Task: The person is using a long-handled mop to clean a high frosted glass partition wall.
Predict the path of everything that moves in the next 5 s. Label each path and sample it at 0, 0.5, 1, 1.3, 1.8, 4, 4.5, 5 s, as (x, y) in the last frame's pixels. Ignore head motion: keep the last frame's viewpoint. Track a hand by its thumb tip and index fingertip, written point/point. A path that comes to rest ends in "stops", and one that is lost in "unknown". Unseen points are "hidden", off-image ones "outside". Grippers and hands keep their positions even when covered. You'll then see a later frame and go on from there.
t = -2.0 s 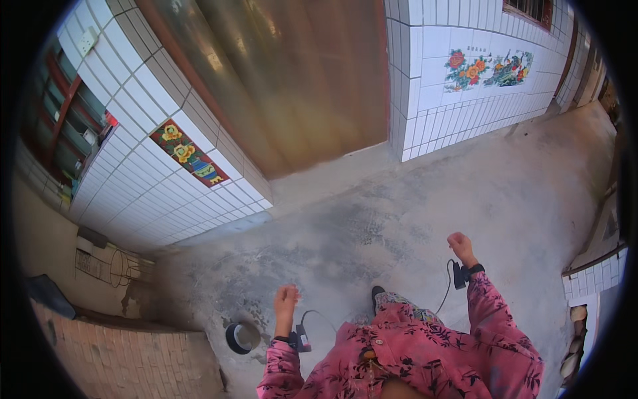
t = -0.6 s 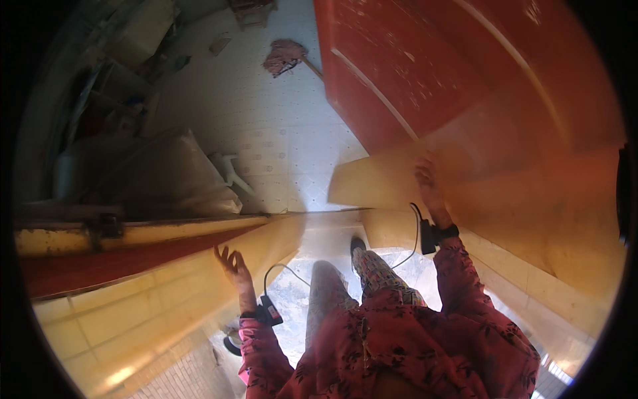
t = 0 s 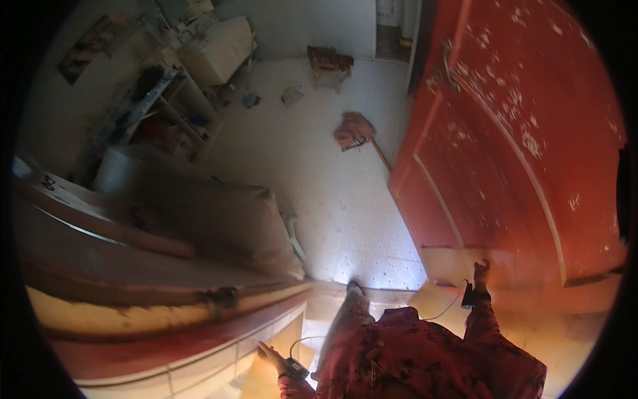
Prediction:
left hand: (261, 341)/(266, 343) (276, 338)/(287, 344) (306, 310)/(309, 313) (283, 247)/(288, 251) (264, 200)/(265, 202) unknown
right hand: (475, 265)/(482, 262) (433, 220)/(437, 217) (383, 167)/(385, 167) (362, 138)/(363, 140) (326, 121)/(326, 119) outside outside (208, 9)/(207, 7)

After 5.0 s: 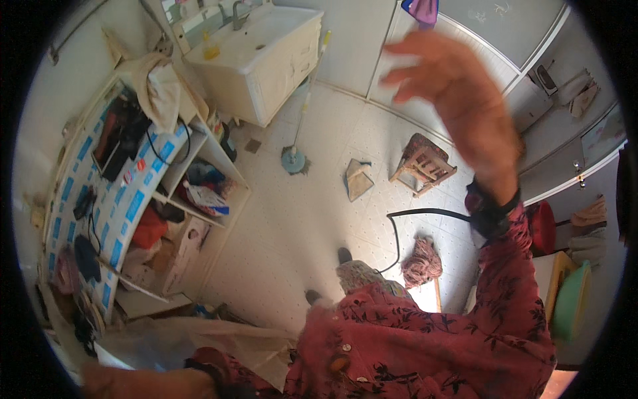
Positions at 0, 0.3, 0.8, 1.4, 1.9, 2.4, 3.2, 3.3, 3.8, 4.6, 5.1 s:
long-handled mop with blue round head: (306, 103) (306, 103) (306, 103) (306, 103) (312, 110) (322, 114) (347, 131) (348, 126) (362, 119) (366, 66) (339, 10)
right hand: (448, 130)/(400, 57) (388, 120)/(377, 106) (341, 104)/(339, 105) (327, 88)/(328, 87) (324, 81)/(323, 81) (334, 84)/(335, 85) (389, 126)/(393, 128) (389, 127)/(394, 130) (410, 145)/(418, 154) (412, 154)/(419, 154) (400, 150)/(403, 148)

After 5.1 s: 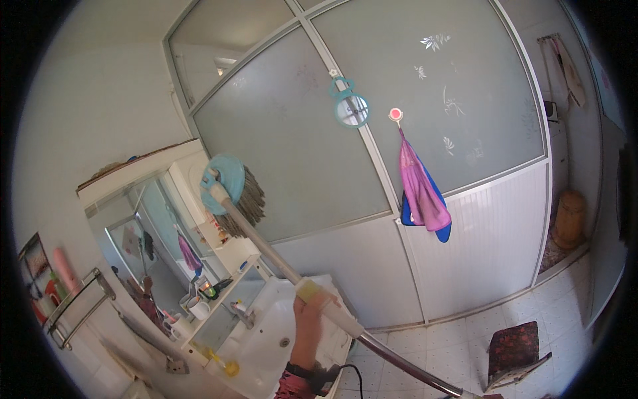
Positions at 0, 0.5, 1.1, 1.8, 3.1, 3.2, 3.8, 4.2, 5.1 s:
long-handled mop with blue round head: (329, 308) (268, 229) (250, 184) (296, 83) (258, 40) (260, 40) (280, 72) (290, 86) (254, 50)
left hand: (317, 289)/(320, 287) (321, 286)/(322, 285) (310, 251)/(312, 247) (336, 306)/(340, 303) (317, 319)/(319, 318) (318, 317)/(320, 316) (311, 327)/(313, 326) (306, 324)/(311, 323) (307, 313)/(311, 314)
right hand: outside (400, 380)/(412, 374) (377, 356)/(384, 346) (378, 242)/(383, 245) (273, 64)/(279, 70) (278, 69)/(284, 74) (330, 172)/(336, 172) (342, 200)/(349, 199) (282, 100)/(290, 105)

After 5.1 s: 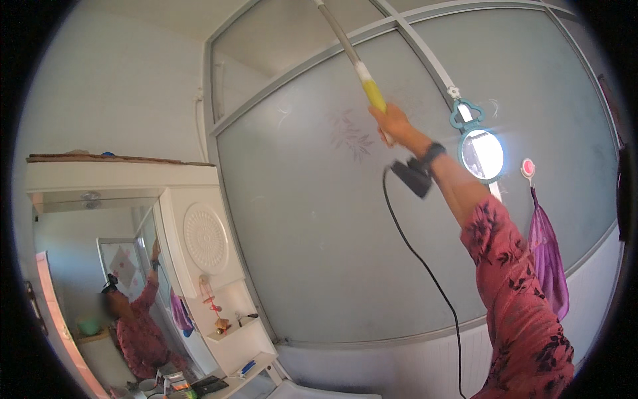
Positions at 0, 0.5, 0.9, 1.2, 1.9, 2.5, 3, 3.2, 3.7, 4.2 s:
long-handled mop with blue round head: (332, 22) (359, 114) (321, 78) (310, 45) (296, 56) (263, 81) (225, 117) (209, 120) (216, 118) (259, 113)
right hand: (361, 120)/(370, 133) (437, 318)/(445, 316) (389, 223)/(395, 226) (347, 116)/(356, 125) (298, 97)/(307, 102) (263, 129)/(273, 131) (234, 159)/(241, 160) (223, 174)/(228, 178) (232, 190)/(237, 196) (291, 235)/(296, 240)

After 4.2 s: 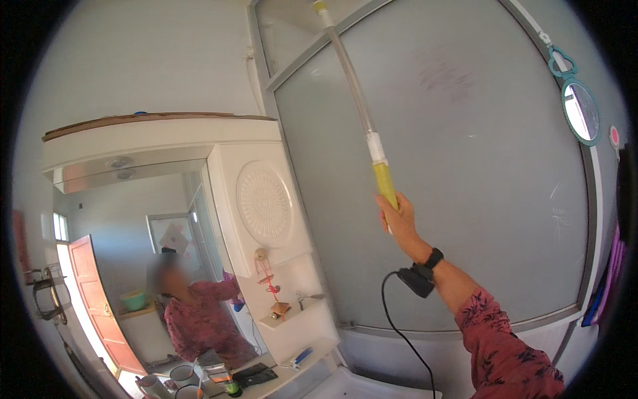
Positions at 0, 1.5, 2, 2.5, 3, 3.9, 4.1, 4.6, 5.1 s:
long-handled mop with blue round head: (338, 47) (295, 114) (330, 111) (407, 64) (413, 82) (325, 148) (336, 152) (425, 114) (528, 73)
left hand: outside outside outside outside/(401, 396) (414, 378)/(416, 372) (425, 303)/(428, 306) (457, 323)/(450, 316) (512, 355)/(500, 350) unknown
right hand: (381, 196)/(385, 204) (344, 248)/(351, 250) (414, 286)/(417, 290) (475, 285)/(476, 288) (455, 322)/(457, 323) (423, 332)/(431, 308) (451, 347)/(460, 324) (498, 382)/(518, 354) (548, 385)/(545, 382)

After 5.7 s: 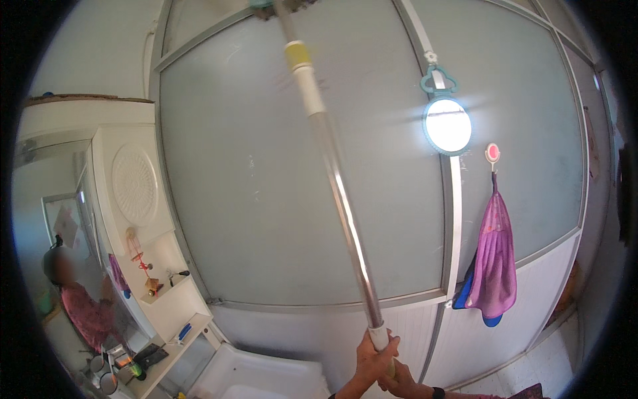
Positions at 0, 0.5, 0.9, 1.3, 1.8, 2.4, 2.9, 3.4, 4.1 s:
long-handled mop with blue round head: (318, 118) (215, 183) (276, 175) (431, 174) (332, 178) (262, 236) (419, 221) (313, 173) (244, 259)
left hand: (393, 333)/(383, 328) (338, 307)/(333, 308) (413, 331)/(406, 328) (469, 324)/(463, 322) (399, 309)/(393, 312) (381, 319)/(376, 322) (470, 336)/(463, 340) (392, 293)/(383, 295) (344, 317)/(339, 318)
right hand: (375, 373)/(377, 364) (351, 355)/(360, 346) (405, 372)/(414, 363) (425, 393)/(429, 387) (398, 381)/(402, 377) (407, 379)/(414, 372) (430, 396)/(434, 398) (393, 366)/(399, 366) (398, 380)/(408, 377)

